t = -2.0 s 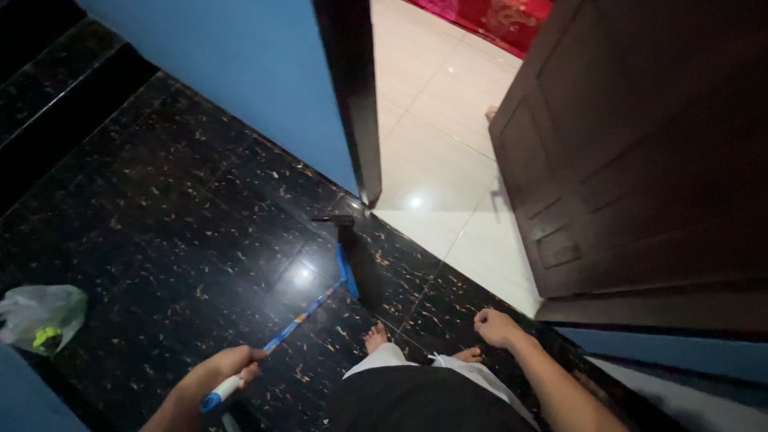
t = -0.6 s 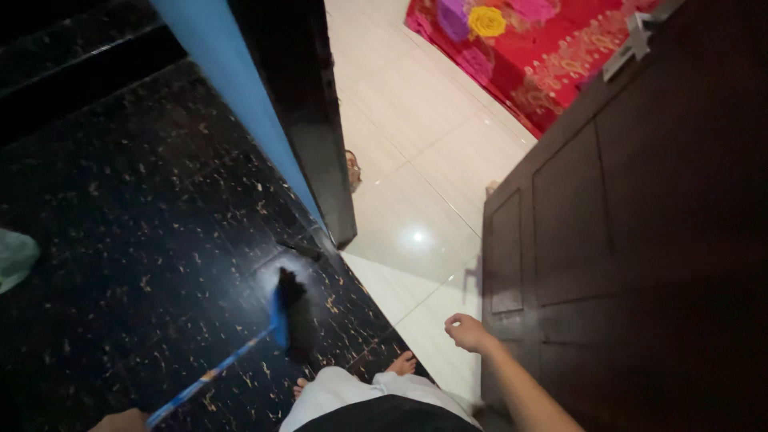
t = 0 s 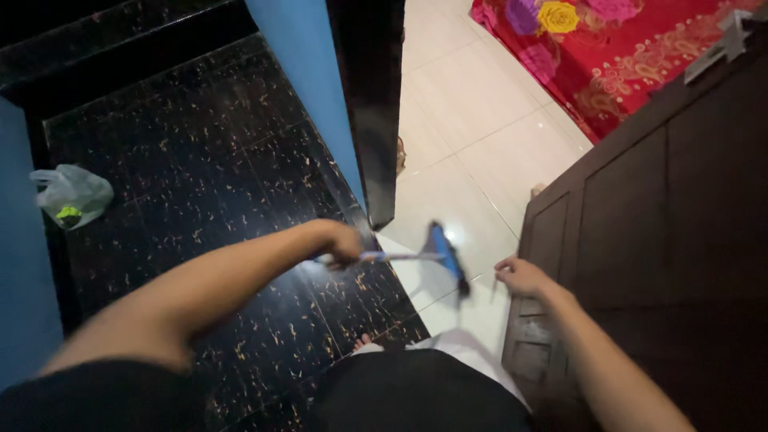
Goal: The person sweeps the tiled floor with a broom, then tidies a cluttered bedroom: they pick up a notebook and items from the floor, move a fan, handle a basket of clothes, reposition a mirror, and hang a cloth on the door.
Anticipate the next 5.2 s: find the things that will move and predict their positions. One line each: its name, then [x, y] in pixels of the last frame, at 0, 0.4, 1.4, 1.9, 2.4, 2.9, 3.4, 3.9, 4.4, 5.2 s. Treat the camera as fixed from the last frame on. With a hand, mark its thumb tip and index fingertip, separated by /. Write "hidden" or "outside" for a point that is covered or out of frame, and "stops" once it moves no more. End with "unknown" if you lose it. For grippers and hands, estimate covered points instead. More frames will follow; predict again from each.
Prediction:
blue broom: [398, 256] [469, 192] [330, 317] [419, 252] [437, 208] [355, 301] [303, 307] [457, 258] [371, 285] [304, 313]
left hand: [373, 264]/[365, 269] [444, 217]/[439, 221] [266, 381]/[263, 395] [385, 292]/[382, 299] [428, 239]/[434, 245] [302, 347]/[311, 336] [246, 369]/[258, 343] [407, 283]/[415, 279] [319, 304]/[327, 302] [285, 319]/[283, 314]
right hand: [500, 273]/[500, 268] [538, 253]/[536, 248] [508, 230]/[504, 228] [516, 235]/[512, 232] [528, 233]/[524, 230] [506, 241]/[503, 241] [489, 249]/[486, 249] [505, 273]/[504, 275] [440, 298]/[446, 286] [409, 304]/[411, 293]

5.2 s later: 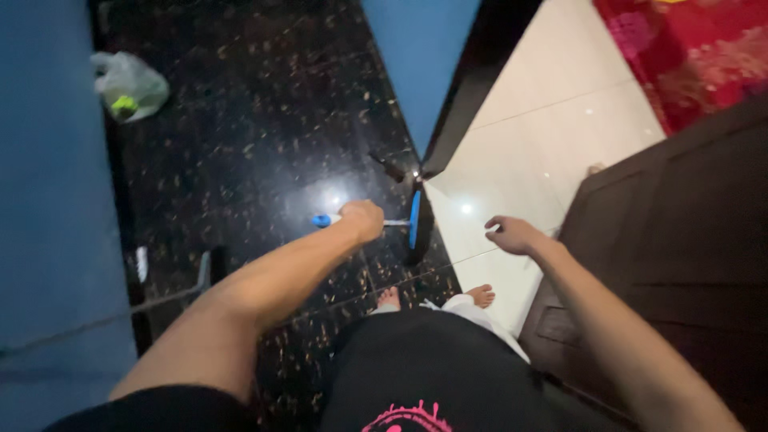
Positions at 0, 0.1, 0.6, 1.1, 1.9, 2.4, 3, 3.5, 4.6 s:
blue broom: [391, 223] [406, 217] [446, 235] [278, 252] [483, 307] [364, 272] [239, 286] [193, 231] [112, 188]
left hand: [375, 225]/[370, 221] [376, 223]/[376, 217] [394, 257]/[389, 250] [188, 270]/[181, 273] [428, 299]/[425, 295] [302, 275]/[297, 270] [166, 327]/[165, 328] [136, 257]/[138, 252] [38, 230]/[39, 236]
right hand: [490, 236]/[490, 227] [503, 245]/[505, 237] [527, 293]/[527, 288] [474, 267]/[474, 260] [516, 365]/[513, 362] [491, 370]/[488, 369] [450, 352]/[447, 349] [340, 265]/[347, 261] [336, 251]/[344, 250]

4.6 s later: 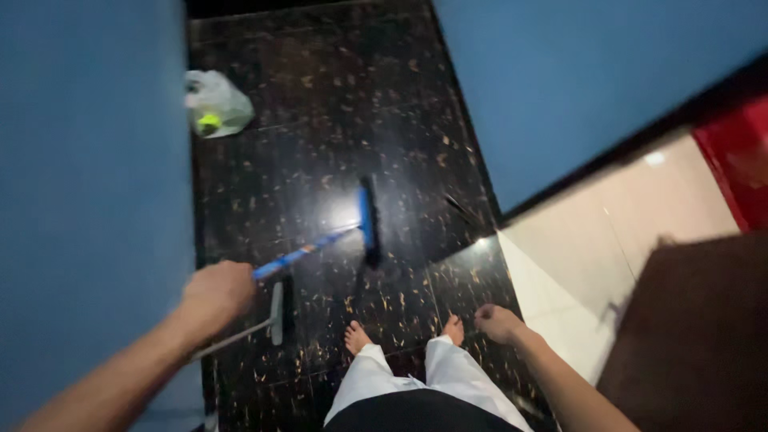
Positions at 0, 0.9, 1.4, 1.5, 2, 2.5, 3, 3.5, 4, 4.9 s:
blue broom: [310, 248] [460, 285] [403, 270] [428, 259] [596, 233] [514, 276] [394, 343] [326, 319] [281, 261] [180, 247]
left hand: [246, 290]/[240, 294] [461, 317]/[457, 310] [512, 294]/[504, 284] [551, 276]/[541, 265] [694, 219]/[681, 214] [591, 318]/[574, 314] [490, 406]/[476, 403] [379, 425]/[371, 424] [275, 320]/[272, 322] [40, 270]/[35, 271]
right hand: [479, 320]/[481, 318] [598, 349]/[592, 340] [650, 344]/[642, 332] [670, 343]/[661, 332] [732, 312]/[723, 303] [732, 301]/[721, 297] [635, 286]/[624, 282] [533, 291]/[525, 280] [392, 224]/[389, 222] [294, 203]/[294, 200]

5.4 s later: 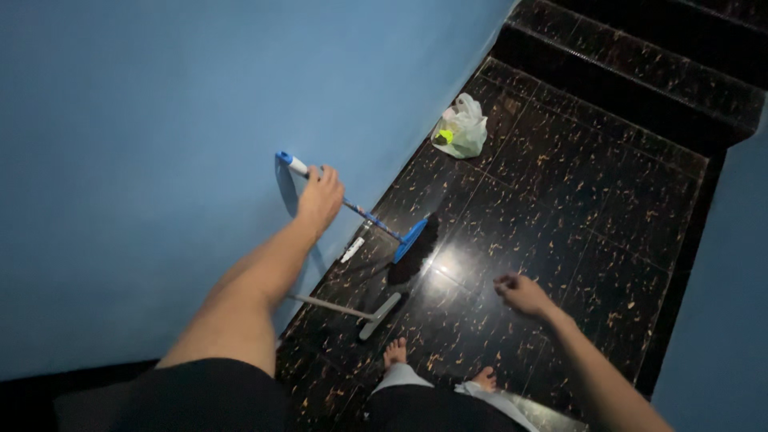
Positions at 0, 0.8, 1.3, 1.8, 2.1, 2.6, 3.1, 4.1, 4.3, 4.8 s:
left hand: [337, 196]/[335, 186] [570, 335]/[604, 302] outside outside outside outside outside outside outside outside
right hand: [499, 288]/[498, 284] outside outside outside outside outside outside outside outside outside

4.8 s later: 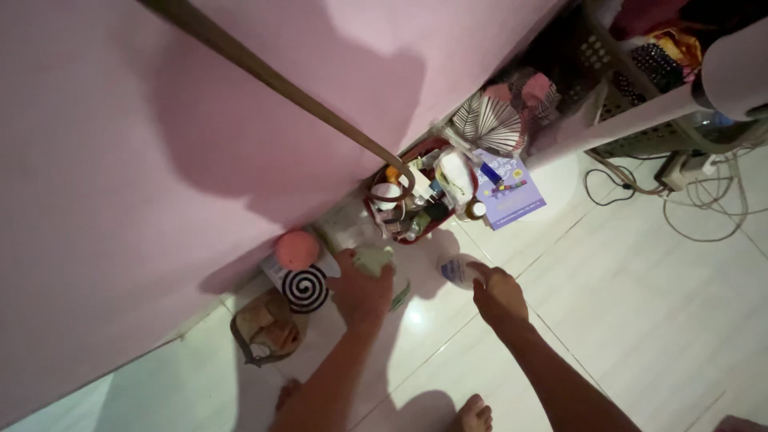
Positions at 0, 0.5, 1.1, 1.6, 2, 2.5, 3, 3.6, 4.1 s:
green water bottle: [377, 271] [356, 220] [347, 230] stops
small white plastic bottle: [462, 271] [423, 288] [389, 238] [384, 255] stops
brown pouch: [266, 328] [266, 328] [266, 328] [280, 329] [258, 311] [250, 306] stops
purple notebook: [509, 192] [509, 192] [509, 192] [509, 192] [509, 192] [509, 192] [509, 192] [508, 187] [500, 178]
left hand: [387, 266]/[346, 249] [366, 213]/[324, 201] [293, 286]/[275, 260] [260, 316]/[247, 310] [245, 295]/[236, 286] [416, 328]/[424, 309] [492, 234]/[493, 208] [481, 208]/[480, 207] [481, 206]/[478, 199]
right hand: [477, 283]/[470, 264] [441, 302]/[429, 286] [377, 249]/[382, 231] [376, 281]/[398, 255] [396, 309]/[414, 282] [523, 308]/[538, 284] [528, 241]/[530, 236] [523, 202]/[525, 212] [527, 195]/[530, 194]

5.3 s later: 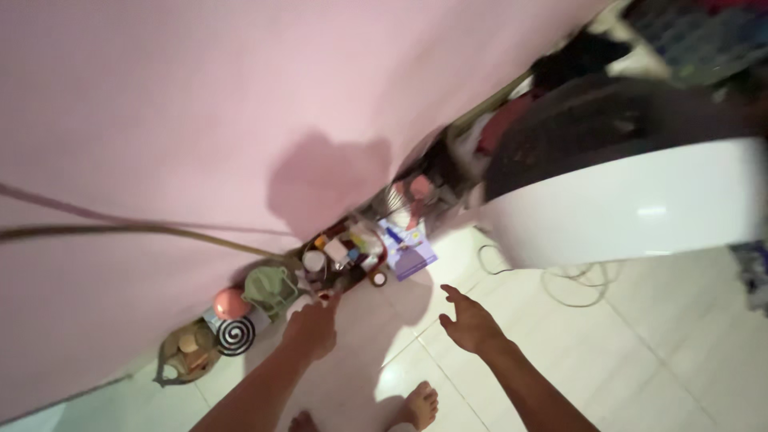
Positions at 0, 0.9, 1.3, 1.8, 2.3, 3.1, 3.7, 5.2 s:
white and black standing fan: [624, 180] [513, 211] [504, 220] [499, 209] [452, 215] stops
thin white cable: [578, 283] [578, 283] [578, 283] [578, 283] [578, 283] [578, 283] [578, 283] [600, 265]
left hand: [329, 328]/[335, 290] [538, 160]/[474, 149] [567, 143]/[491, 132] [710, 84]/[655, 27] outside outside [578, 273]/[565, 279] [566, 261]/[568, 260]
right hand: [443, 316]/[446, 283] [725, 218]/[718, 200] [710, 217]/[707, 209] outside outside outside [651, 214]/[642, 205] [594, 258]/[596, 262]

